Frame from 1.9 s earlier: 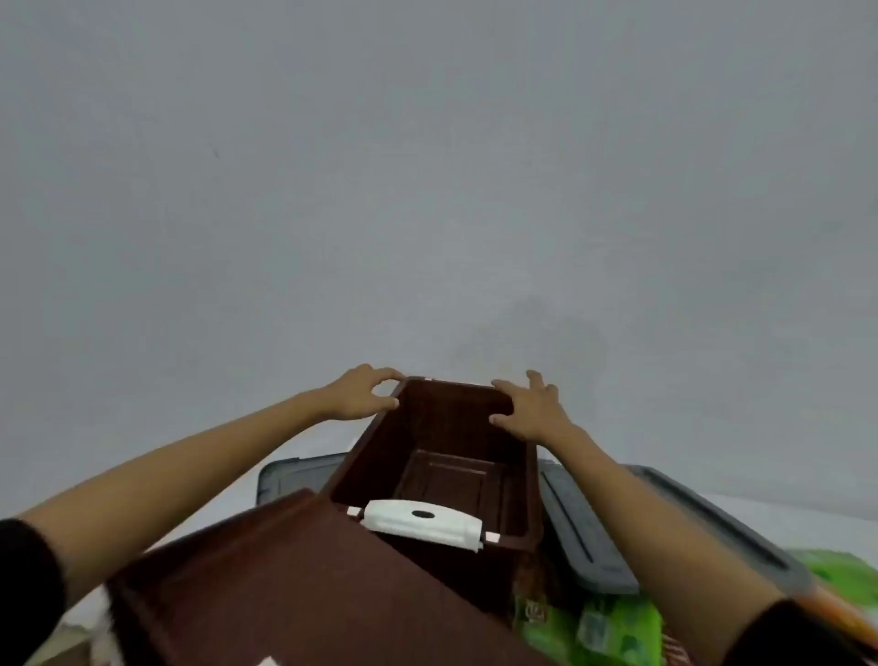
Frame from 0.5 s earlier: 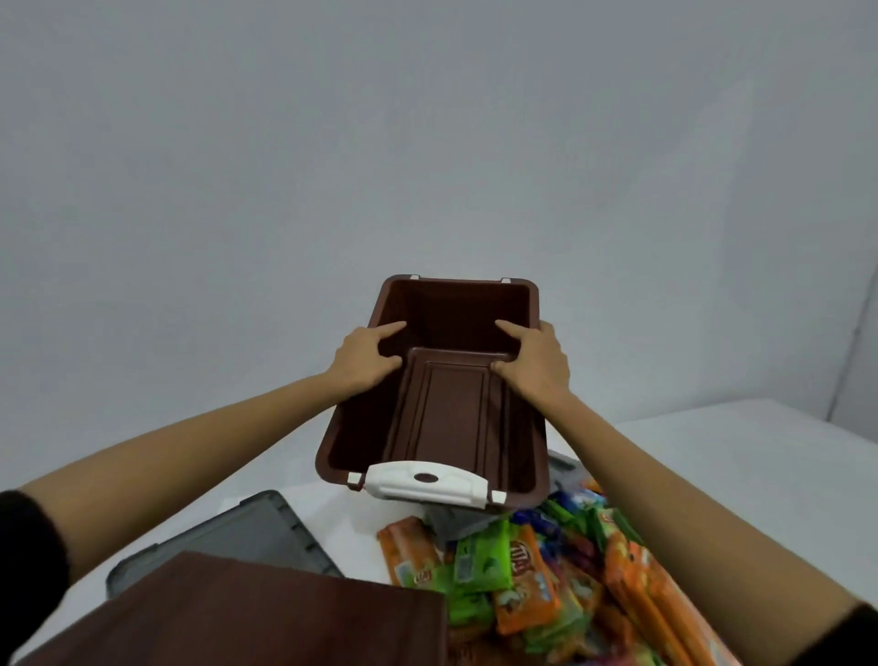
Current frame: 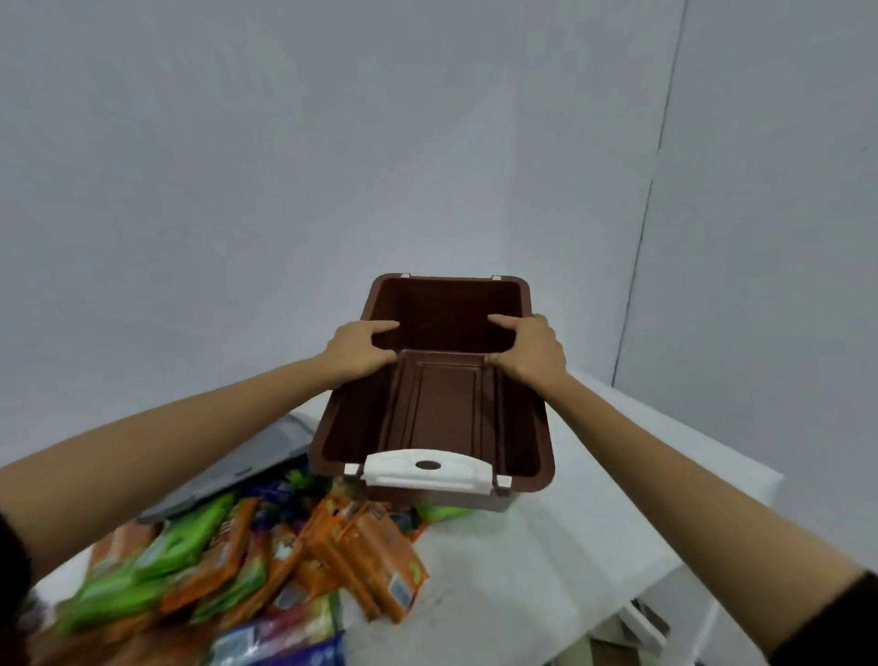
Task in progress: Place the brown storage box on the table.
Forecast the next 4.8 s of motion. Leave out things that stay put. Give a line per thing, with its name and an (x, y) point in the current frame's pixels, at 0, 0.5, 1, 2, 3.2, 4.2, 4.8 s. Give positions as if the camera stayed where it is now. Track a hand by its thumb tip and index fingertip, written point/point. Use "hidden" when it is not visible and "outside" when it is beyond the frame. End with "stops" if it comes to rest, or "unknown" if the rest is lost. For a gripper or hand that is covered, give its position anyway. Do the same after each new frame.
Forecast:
brown storage box: (436, 391) (518, 398) (514, 419) (519, 456) (528, 463) (506, 447) (504, 458)
left hand: (395, 353)/(398, 317) (529, 359)/(520, 328) (560, 376)/(539, 355) (674, 421)/(655, 412) (560, 422)/(533, 392) (529, 410)/(506, 377) (476, 363)/(450, 349)
right hand: (488, 353)/(491, 309) (603, 359)/(594, 326) (611, 369)/(595, 341) (634, 390)/(617, 403) (655, 416)/(631, 378) (624, 393)/(606, 357) (554, 353)/(534, 325)

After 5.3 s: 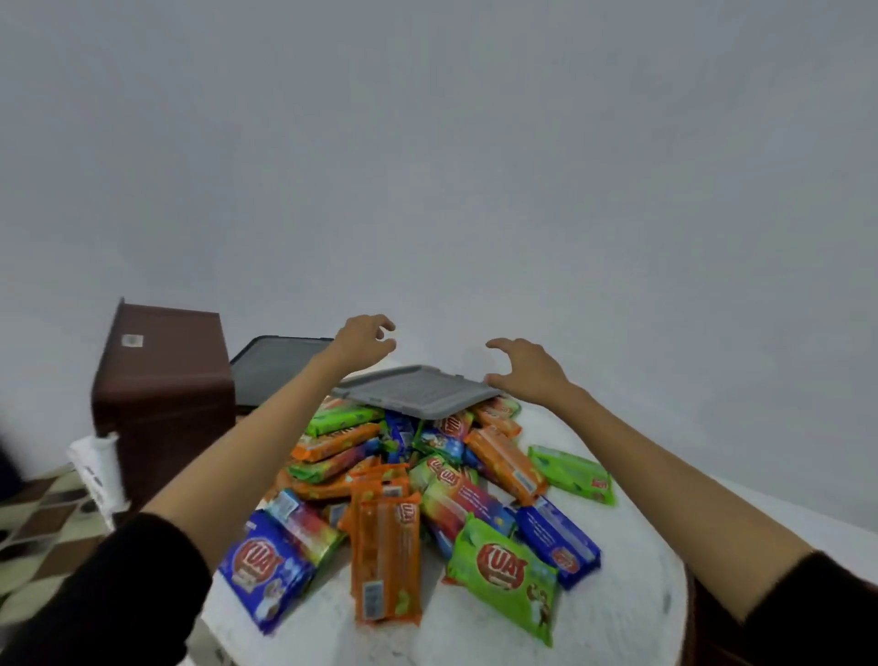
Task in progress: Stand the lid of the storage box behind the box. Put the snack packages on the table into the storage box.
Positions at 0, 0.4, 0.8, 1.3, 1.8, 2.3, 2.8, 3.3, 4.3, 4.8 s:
gray box lid: (416, 390) (417, 391) (423, 369) (621, 280) (869, 376) (821, 439) (826, 440) (829, 415) stops
blue snack package: (263, 570) (263, 570) (263, 570) (263, 570) (263, 570) (263, 570) (263, 570) (263, 570) (271, 570) (286, 566)
green snack package: (503, 574) (503, 574) (503, 574) (503, 574) (503, 574) (503, 574) (503, 574) (503, 574) (480, 547) (482, 539)
left hand: (393, 341)/(391, 331) (382, 373)/(376, 367) (393, 359)/(375, 343) (577, 332)/(553, 246) (825, 439)/(817, 323) (779, 480)/(789, 378) (775, 438)/(738, 347) (455, 429)/(410, 371) (303, 531)/(230, 537) (317, 536)/(258, 524)
right hand: (485, 375)/(488, 340) (431, 395)/(462, 385) (439, 386)/(454, 372) (660, 337)/(689, 258) outside outside outside (521, 437)/(532, 373) (453, 555)/(450, 464) (486, 563)/(450, 502)

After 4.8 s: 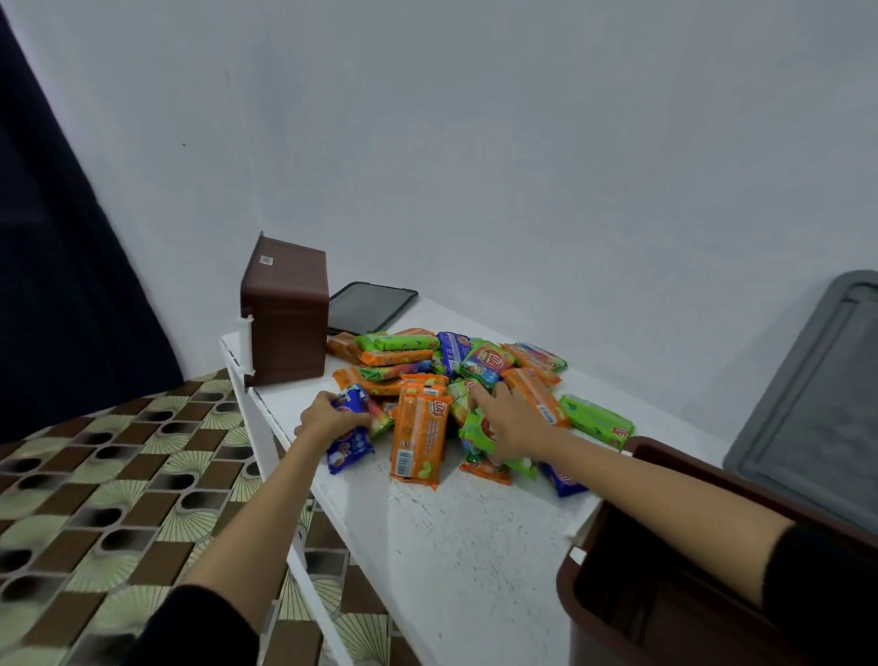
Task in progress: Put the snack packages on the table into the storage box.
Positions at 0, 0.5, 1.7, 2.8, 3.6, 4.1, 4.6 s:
blue snack package: (348, 433) (516, 379) (727, 607) (720, 607) (703, 606) stops
green snack package: (494, 439) (650, 386) outside outside outside stops
rainbow snack package: (373, 412) (373, 412) (373, 412) (373, 412) (373, 412) (341, 431) (346, 411)
left hand: (372, 417)/(334, 403) (531, 396)/(531, 325) (685, 601)/(788, 596) (767, 644)/(775, 597) (380, 417)/(388, 397) (343, 454)/(365, 415) (358, 420)/(367, 380)
right hand: (494, 457)/(474, 407) (637, 411)/(628, 343) outside/(818, 620) outside/(835, 626) (396, 433)/(429, 377) (391, 443)/(429, 387) (401, 435)/(432, 370)

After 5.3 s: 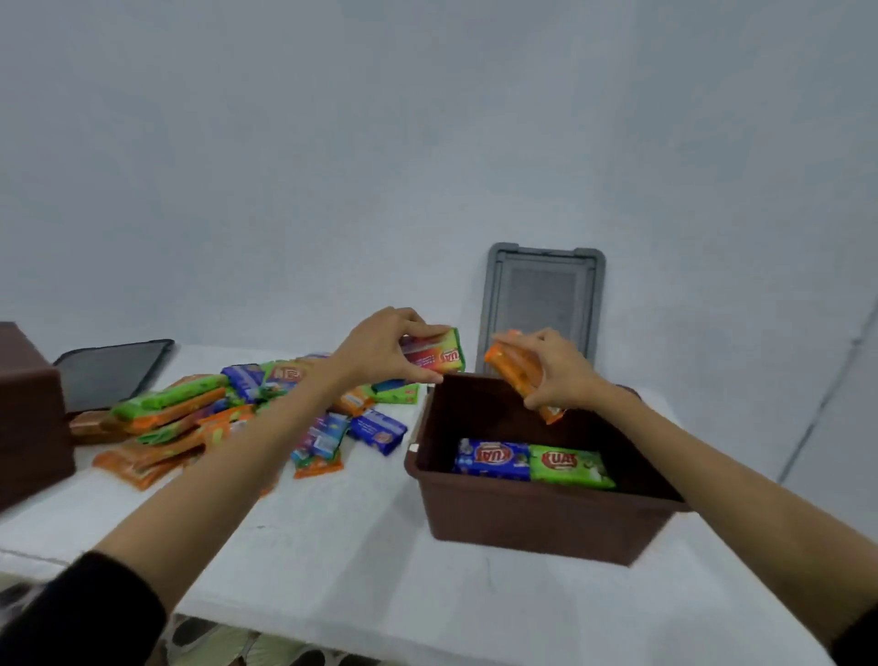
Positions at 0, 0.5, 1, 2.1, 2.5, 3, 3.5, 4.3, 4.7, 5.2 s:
rainbow snack package: (428, 354) (502, 452) (511, 458) (489, 457) stops
orange snack package: (524, 376) (552, 453) (562, 461) stops
orange snack package: (289, 407) (289, 407) (289, 407) (289, 407) (289, 407) (187, 432) (208, 376) (505, 424) (510, 445) (511, 446)
rainbow snack package: (322, 437) (322, 437) (322, 437) (322, 437) (322, 437) (292, 432) (322, 372) (567, 432) (560, 449) (555, 449)
left hand: (449, 377)/(448, 328) (503, 466)/(521, 428) (515, 473)/(519, 435) (476, 369)/(480, 360) (274, 383)/(262, 360) (266, 454)/(219, 413) (283, 396)/(257, 351) (486, 452)/(519, 408) (511, 462)/(523, 426) (513, 459)/(527, 420)
right hand: (519, 404)/(497, 332) (569, 469)/(523, 424) (568, 465)/(535, 429) (514, 409)/(509, 396) (328, 384)/(322, 366) (295, 445)/(267, 406) (314, 382)/(299, 337) (574, 445)/(537, 403) (563, 463)/(544, 423) (554, 465)/(537, 420)

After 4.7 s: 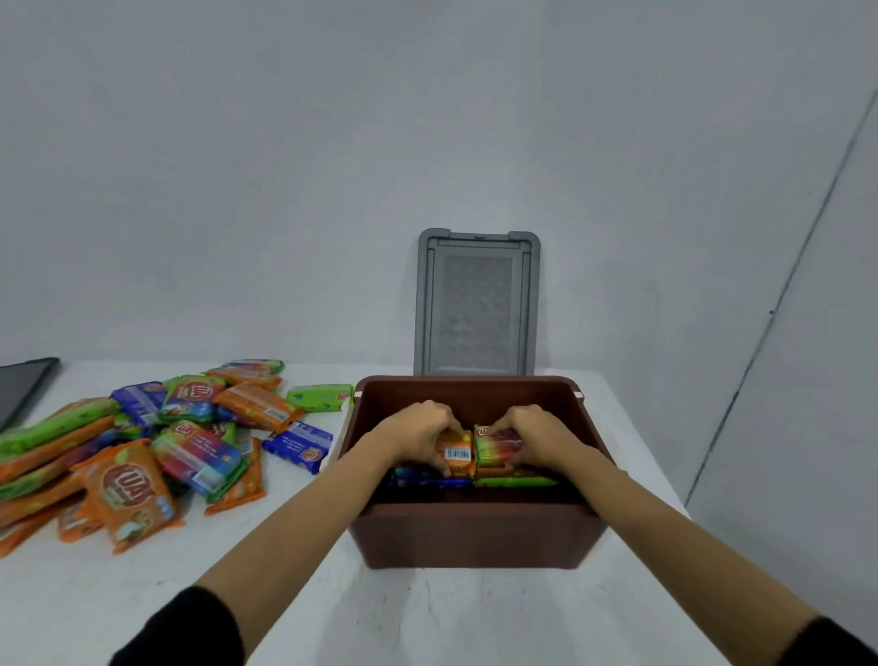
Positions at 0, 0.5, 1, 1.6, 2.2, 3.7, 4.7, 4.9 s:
green snack package: (62, 424) (62, 424) (62, 424) (62, 424) (75, 419) (240, 341) (447, 439) (445, 439)
rainbow snack package: (199, 459) (199, 459) (199, 459) (199, 459) (190, 450) (378, 354) (504, 440) (505, 439)
left hand: (451, 469)/(464, 427) (453, 465)/(467, 420) (426, 398)/(430, 377) (65, 455)/(57, 436) (47, 424)/(23, 412) (241, 361)/(260, 314) (448, 456)/(466, 413) (448, 455)/(462, 413)
right hand: (506, 464)/(485, 422) (496, 467)/(478, 419) (471, 423)/(472, 403) (185, 431)/(186, 404) (173, 483)/(169, 428) (359, 366)/(340, 318) (508, 453)/(483, 410) (510, 459)/(498, 407)

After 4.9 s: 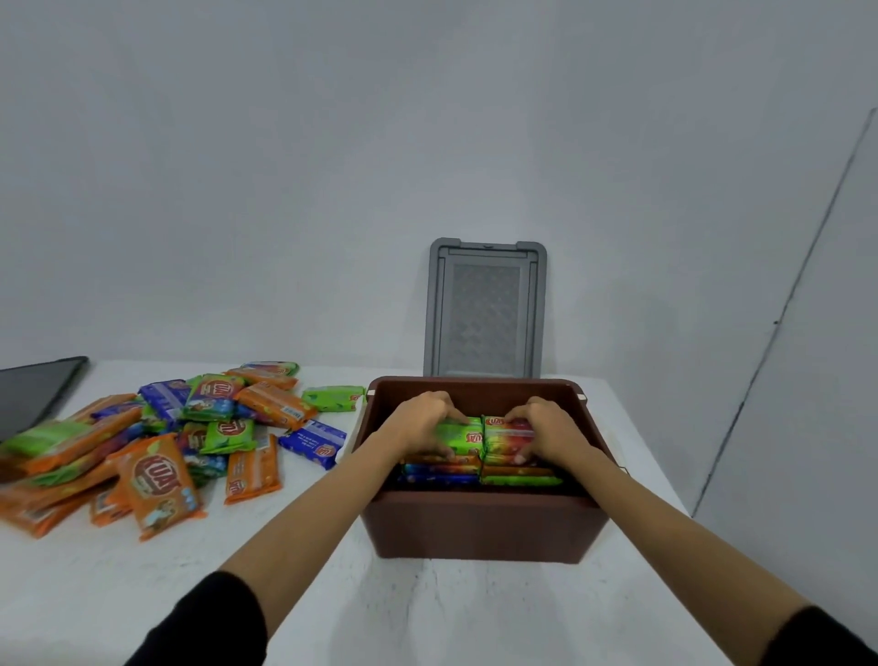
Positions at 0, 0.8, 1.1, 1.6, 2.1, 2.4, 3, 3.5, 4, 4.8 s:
rainbow snack package: (211, 397) (211, 397) (211, 397) (211, 397) (211, 395) (211, 396) (376, 340) (453, 428) (457, 429) (443, 420)
orange snack package: (274, 405) (274, 405) (274, 405) (274, 405) (277, 404) (280, 377) (458, 341) (513, 420) (508, 424) (517, 424)
left hand: (455, 453)/(469, 413) (375, 379)/(385, 369) (262, 369)/(268, 355) (242, 397)/(218, 361) (211, 409)/(214, 375) (220, 401)/(214, 372) (389, 358)/(402, 321) (455, 445)/(491, 409) (460, 448)/(484, 405) (430, 392)/(435, 368)
right hand: (515, 458)/(504, 408) (466, 391)/(461, 377) (360, 349)/(357, 336) (278, 386)/(263, 357) (264, 420)/(247, 387) (282, 399)/(268, 365) (454, 355)/(420, 320) (517, 435)/(480, 395) (496, 444)/(475, 400) (463, 402)/(450, 375)

